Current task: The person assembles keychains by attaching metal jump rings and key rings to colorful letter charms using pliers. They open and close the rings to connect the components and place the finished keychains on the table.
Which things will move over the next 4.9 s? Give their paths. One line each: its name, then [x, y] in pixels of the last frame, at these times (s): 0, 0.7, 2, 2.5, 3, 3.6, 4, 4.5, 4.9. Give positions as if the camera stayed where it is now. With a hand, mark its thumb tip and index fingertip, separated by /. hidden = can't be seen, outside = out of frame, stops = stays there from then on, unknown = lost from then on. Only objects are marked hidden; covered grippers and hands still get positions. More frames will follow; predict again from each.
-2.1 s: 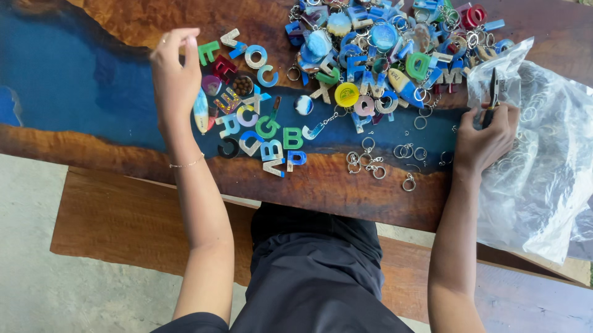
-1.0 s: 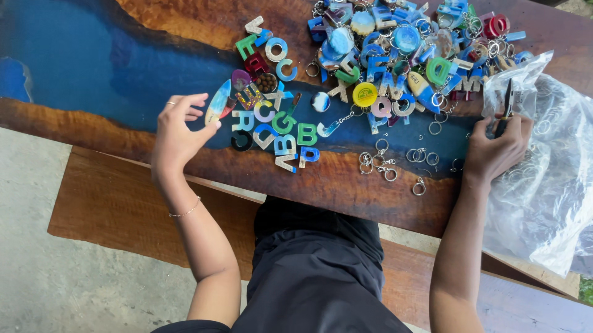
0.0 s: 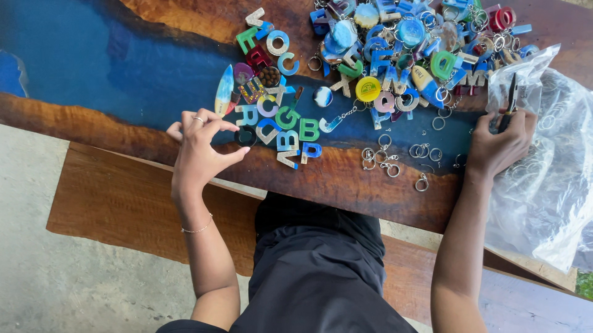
needle-nose pliers: [511, 105] [511, 105] [509, 105] [511, 105] [509, 104] [511, 105] [522, 131] [431, 147] [426, 146]
blue and white letter V charm: [288, 159] [288, 159] [288, 159] [288, 159] [288, 159] [288, 161] [290, 135] [322, 143] [332, 160]
blue and white letter B charm: [287, 141] [287, 141] [287, 142] [282, 139] [264, 158] [269, 162] stops
black letter C charm: [245, 137] [259, 110] [275, 100] stops
left hand: [249, 151]/[236, 134] [255, 105]/[254, 117] [279, 149]/[294, 134] [283, 143]/[285, 134] [255, 156]/[263, 164] [287, 172]/[290, 157] [290, 142]/[292, 111] [319, 148]/[331, 125] [340, 163]/[347, 155]
right hand: [498, 115]/[502, 120] [497, 116]/[502, 118] [496, 116]/[501, 119] [497, 116]/[502, 118] [496, 116]/[500, 118] [501, 110]/[501, 123] [505, 127]/[499, 129] [409, 148]/[424, 174] [406, 149]/[419, 175]

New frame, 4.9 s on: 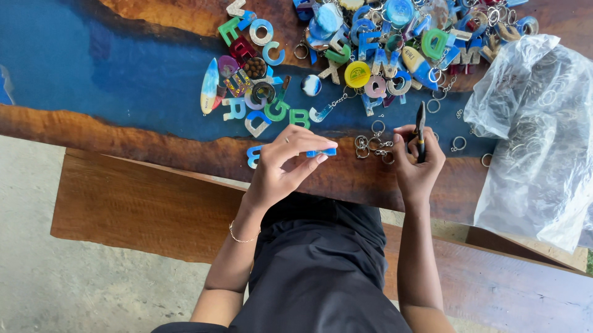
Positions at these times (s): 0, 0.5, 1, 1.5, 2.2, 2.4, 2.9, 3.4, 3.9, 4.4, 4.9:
needle-nose pliers: [420, 132] [416, 120] [394, 109] [392, 146] [394, 129] [406, 126] [400, 139] [412, 137] [396, 150] [410, 129] [402, 149]
blue and white letter V charm: [321, 153] [327, 143] [345, 137] [357, 144] [364, 147] [359, 143] [357, 143] [360, 141] [358, 144] [364, 145] [364, 143]
left hand: [328, 155]/[334, 146] [329, 150]/[335, 136] [354, 140]/[358, 130] [363, 145]/[364, 137] [362, 141]/[368, 144] [363, 144]/[368, 139] [361, 145]/[365, 141] [364, 146]/[364, 139] [363, 149]/[363, 141] [370, 148]/[371, 142] [369, 149]/[370, 141]
right hand: [399, 136]/[414, 163] [397, 122]/[404, 138] [383, 116]/[392, 125] [371, 145]/[393, 168] [361, 143]/[381, 158] [362, 141]/[396, 160] [369, 145]/[398, 167] [368, 141]/[400, 165] [370, 145]/[393, 166] [365, 146]/[399, 162] [374, 144]/[398, 165]

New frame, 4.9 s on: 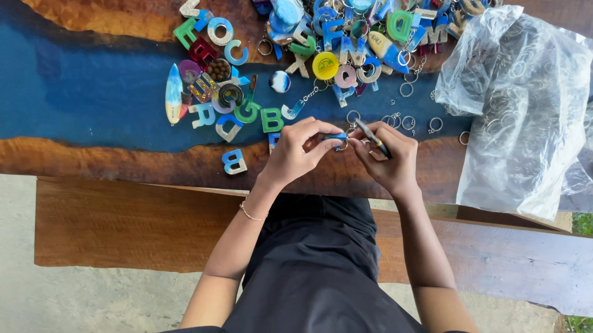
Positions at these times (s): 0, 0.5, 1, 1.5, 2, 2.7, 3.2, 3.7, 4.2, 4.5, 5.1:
needle-nose pliers: [373, 139] [373, 122] [380, 128] [375, 129] [389, 131] [377, 121] [382, 141] [371, 133] [369, 142] stops
right hand: [346, 137]/[372, 156] [347, 145]/[380, 150] [350, 139]/[359, 141] [349, 133]/[374, 152] [349, 138]/[357, 136] [349, 140]/[364, 150] [352, 141]/[377, 158] [353, 138]/[375, 157] [375, 152]/[388, 162] [376, 154]/[390, 162] [377, 151]/[392, 168]

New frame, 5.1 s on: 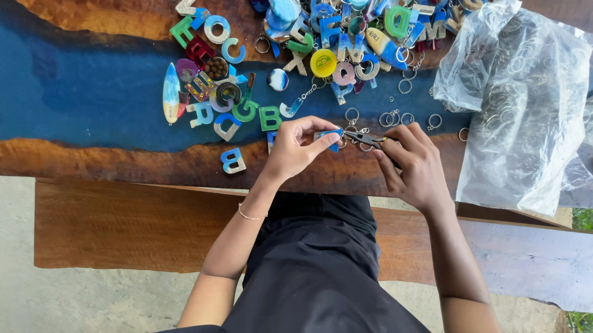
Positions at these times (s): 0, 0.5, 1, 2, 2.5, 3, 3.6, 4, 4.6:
needle-nose pliers: [370, 140] [369, 143] [370, 138] [372, 143] [386, 134] [377, 132] [417, 93] [421, 92] [435, 128]
blue and white letter V charm: [329, 140] [334, 132] [328, 137] [336, 132] [333, 139] [338, 146] [340, 133] [340, 135] [356, 151]
left hand: [341, 138]/[341, 130] [340, 135]/[341, 128] [337, 135]/[339, 128] [341, 137]/[344, 129] [342, 139]/[342, 129] [345, 145]/[345, 135] [343, 132]/[344, 120] [340, 135]/[341, 121] [360, 152]/[362, 135]
right hand: [376, 147]/[392, 165] [377, 150]/[388, 169] [375, 152]/[390, 160] [380, 150]/[396, 169] [391, 146]/[397, 168] [375, 142]/[366, 151] [396, 98]/[407, 106] [395, 101]/[402, 100] [395, 144]/[433, 161]

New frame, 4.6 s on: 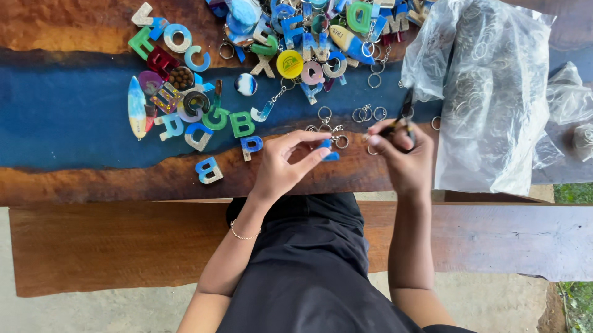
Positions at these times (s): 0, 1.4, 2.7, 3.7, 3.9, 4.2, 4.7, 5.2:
needle-nose pliers: [403, 120] [374, 141] [343, 164] [357, 139] [352, 139] [349, 138] [347, 149] [343, 133]
blue and white letter V charm: [327, 151] [322, 140] [316, 143] [329, 153] [327, 153] [326, 151] [310, 150] [319, 146]
left hand: [330, 151]/[331, 134] [329, 153]/[327, 145] [318, 156]/[316, 155] [318, 150]/[320, 146] [316, 149]/[318, 145] [316, 148]/[318, 144] [301, 144]/[304, 141] [309, 135]/[311, 132]
right hand: [366, 139]/[404, 153] [334, 143]/[370, 172] [318, 157]/[348, 176] [326, 166]/[362, 175] [326, 165]/[362, 174] [323, 162]/[356, 171] [353, 154]/[360, 171] [319, 150]/[343, 162]

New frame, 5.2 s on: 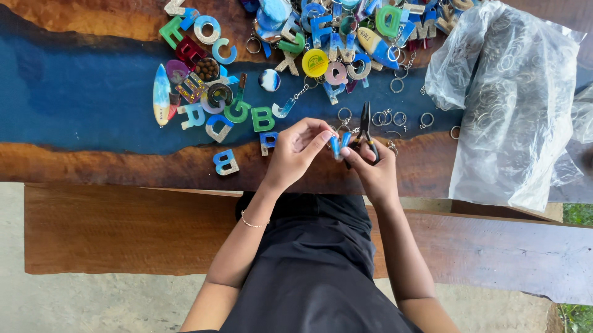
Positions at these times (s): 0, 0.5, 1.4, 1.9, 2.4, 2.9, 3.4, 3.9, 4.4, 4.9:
needle-nose pliers: [364, 134] [370, 131] [379, 130] [365, 146] [364, 146] [357, 148] [389, 134] [330, 111] [364, 122] [364, 129]
blue and white letter V charm: [340, 145] [348, 151] [350, 141] [332, 141] [335, 141] [334, 126] [312, 123] [288, 120] [324, 132] [330, 134]
left hand: [331, 134]/[333, 131] [330, 130]/[328, 131] [322, 125]/[327, 128] [335, 144]/[337, 134] [337, 144]/[337, 136] [338, 136]/[337, 130] [313, 129]/[313, 125] [293, 127]/[287, 123] [328, 137]/[328, 130] [330, 140]/[334, 136]
right hand: [338, 149]/[361, 163] [348, 148]/[374, 161] [349, 144]/[376, 163] [377, 154]/[382, 173] [371, 154]/[379, 172] [362, 157]/[365, 173] [367, 146]/[375, 163] [317, 123]/[324, 124] [329, 137]/[361, 153] [338, 136]/[370, 156]

